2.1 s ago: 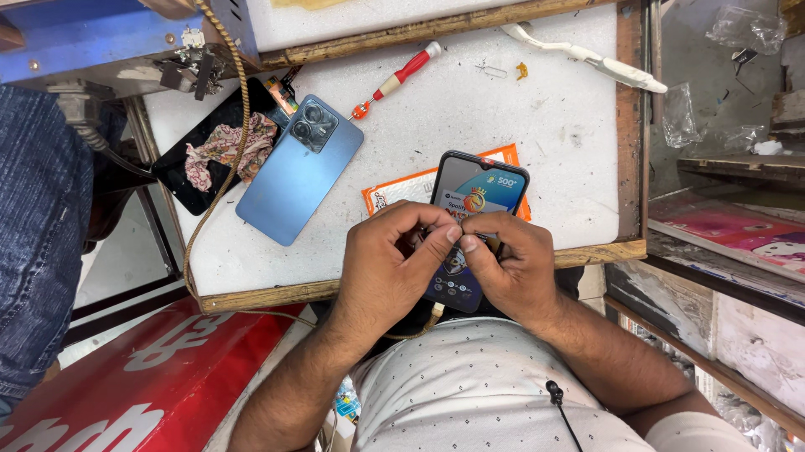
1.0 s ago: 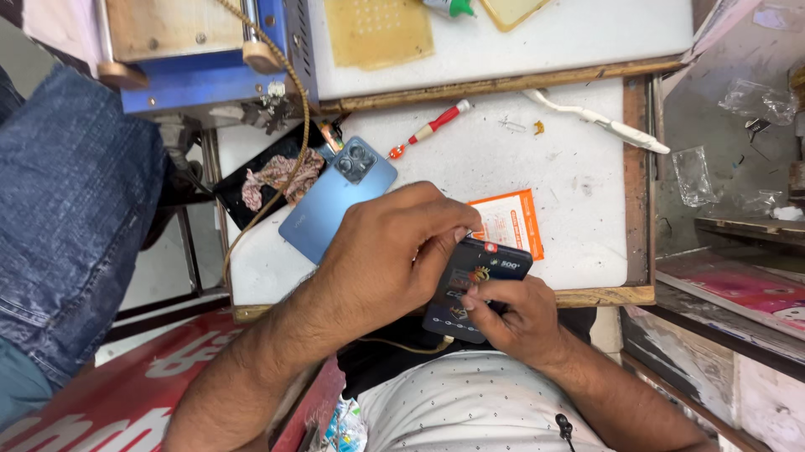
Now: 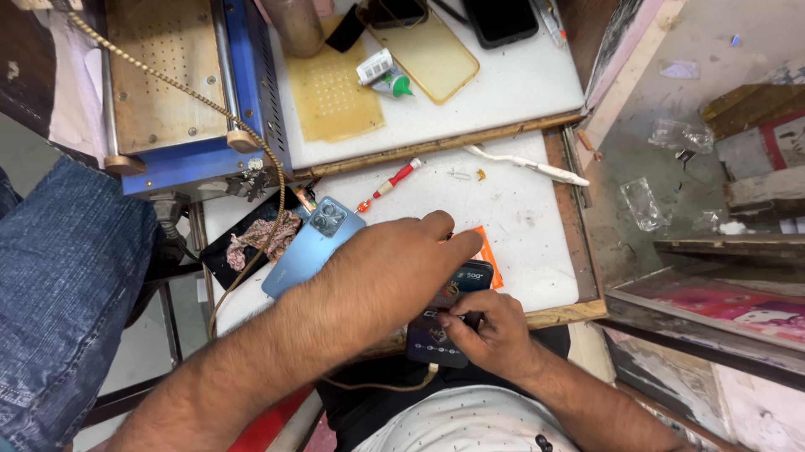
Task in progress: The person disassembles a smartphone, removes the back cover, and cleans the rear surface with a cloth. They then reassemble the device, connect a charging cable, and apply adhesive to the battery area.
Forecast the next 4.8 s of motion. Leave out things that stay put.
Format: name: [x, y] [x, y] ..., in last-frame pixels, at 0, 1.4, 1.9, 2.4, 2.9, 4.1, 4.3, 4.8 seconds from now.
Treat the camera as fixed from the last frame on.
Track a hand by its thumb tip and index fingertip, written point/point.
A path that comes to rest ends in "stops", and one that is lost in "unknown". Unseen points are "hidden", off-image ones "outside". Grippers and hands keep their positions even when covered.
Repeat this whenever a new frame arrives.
black smartphone with open back: [445, 314] [442, 266] [433, 263] [439, 274] [433, 275] [426, 270] stops
white glue tube with green nozzle: [384, 74] [384, 74] [384, 74] [384, 74] [384, 74] [326, 190] [299, 295] [328, 313]
flat orange and white packet: [485, 256] [485, 256] [485, 256] [425, 249] [425, 249] [419, 242] stops
left hand: [431, 296]/[453, 250] [419, 299]/[415, 263] [424, 303]/[427, 278] [425, 320]/[415, 267] [403, 313]/[405, 260] [321, 188]/[302, 165] [288, 282]/[301, 269] [341, 324]/[332, 300]
right hand: [446, 318]/[461, 309] [494, 253]/[535, 183] [500, 270]/[498, 239] [482, 308]/[483, 248] [481, 305]/[480, 254] [662, 250]/[662, 242] [570, 253]/[569, 256] [446, 331]/[433, 325]

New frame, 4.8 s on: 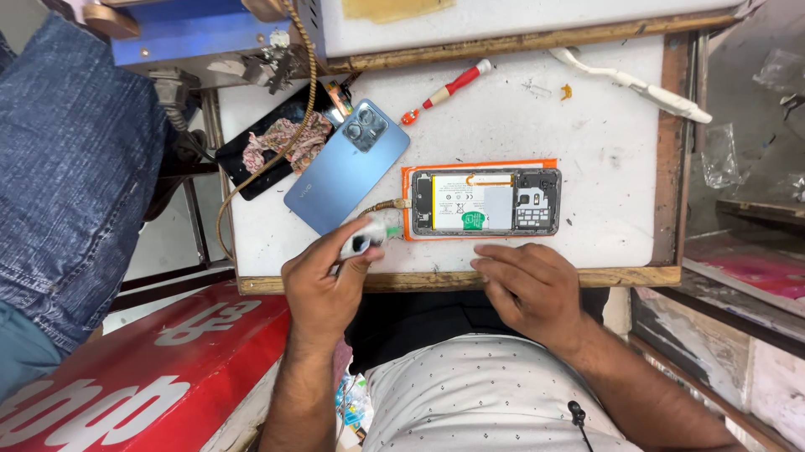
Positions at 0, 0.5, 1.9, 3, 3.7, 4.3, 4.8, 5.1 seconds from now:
white glue tube with green nozzle: [369, 236] [406, 233] [404, 237] [399, 209] [402, 178] [416, 172] [439, 167] [454, 165]
left hand: [374, 247]/[366, 219] [377, 246]/[401, 218] [378, 246]/[396, 226] [370, 222]/[390, 199] [368, 201]/[387, 172] [376, 196]/[398, 167] [393, 183]/[417, 161] [405, 180]/[431, 158]
right hand: [491, 272]/[479, 264] [479, 262]/[470, 246] [477, 259]/[469, 250] [475, 264]/[469, 253] [474, 266]/[467, 252] [479, 274]/[472, 261] [478, 279]/[473, 268] [476, 284]/[473, 275]

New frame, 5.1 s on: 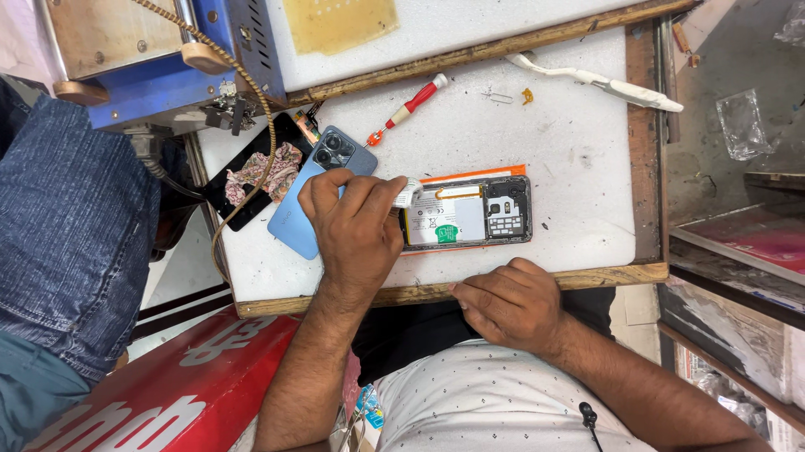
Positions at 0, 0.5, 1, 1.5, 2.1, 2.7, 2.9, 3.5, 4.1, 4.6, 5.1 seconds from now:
white glue tube with green nozzle: [406, 193] [432, 187] [451, 187] [475, 184] [498, 184] [518, 183] [523, 189] [518, 208] [519, 234] [507, 244] [484, 246]
left hand: [381, 201]/[402, 178] [403, 197]/[427, 171] [421, 196]/[445, 171] [447, 188]/[471, 171] [472, 184]/[493, 167] [491, 179]/[512, 167] [497, 183]/[515, 172] [496, 203]/[512, 191] [498, 227]/[516, 220] [484, 237]/[505, 228] [458, 243]/[480, 233]
right hand: [463, 299]/[457, 291] [461, 298]/[456, 289] [460, 299]/[455, 290] [461, 298]/[455, 290] [459, 302]/[453, 292] [464, 300]/[454, 291] [465, 302]/[454, 293] [475, 322]/[463, 317] [481, 325]/[468, 325] [484, 322]/[472, 321] [485, 320]/[472, 320]

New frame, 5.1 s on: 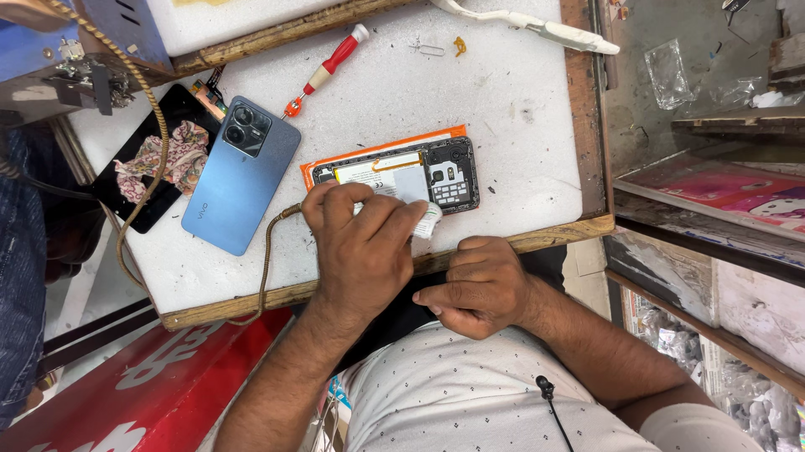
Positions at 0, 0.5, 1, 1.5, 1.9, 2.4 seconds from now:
white glue tube with green nozzle: [428, 220] [397, 229] [380, 235] [363, 237] [344, 245] [324, 247]
left hand: [401, 219]/[421, 206] [370, 237]/[388, 214] [353, 244]/[371, 219] [333, 254]/[353, 224] [315, 258]/[333, 228] [300, 256]/[314, 229]

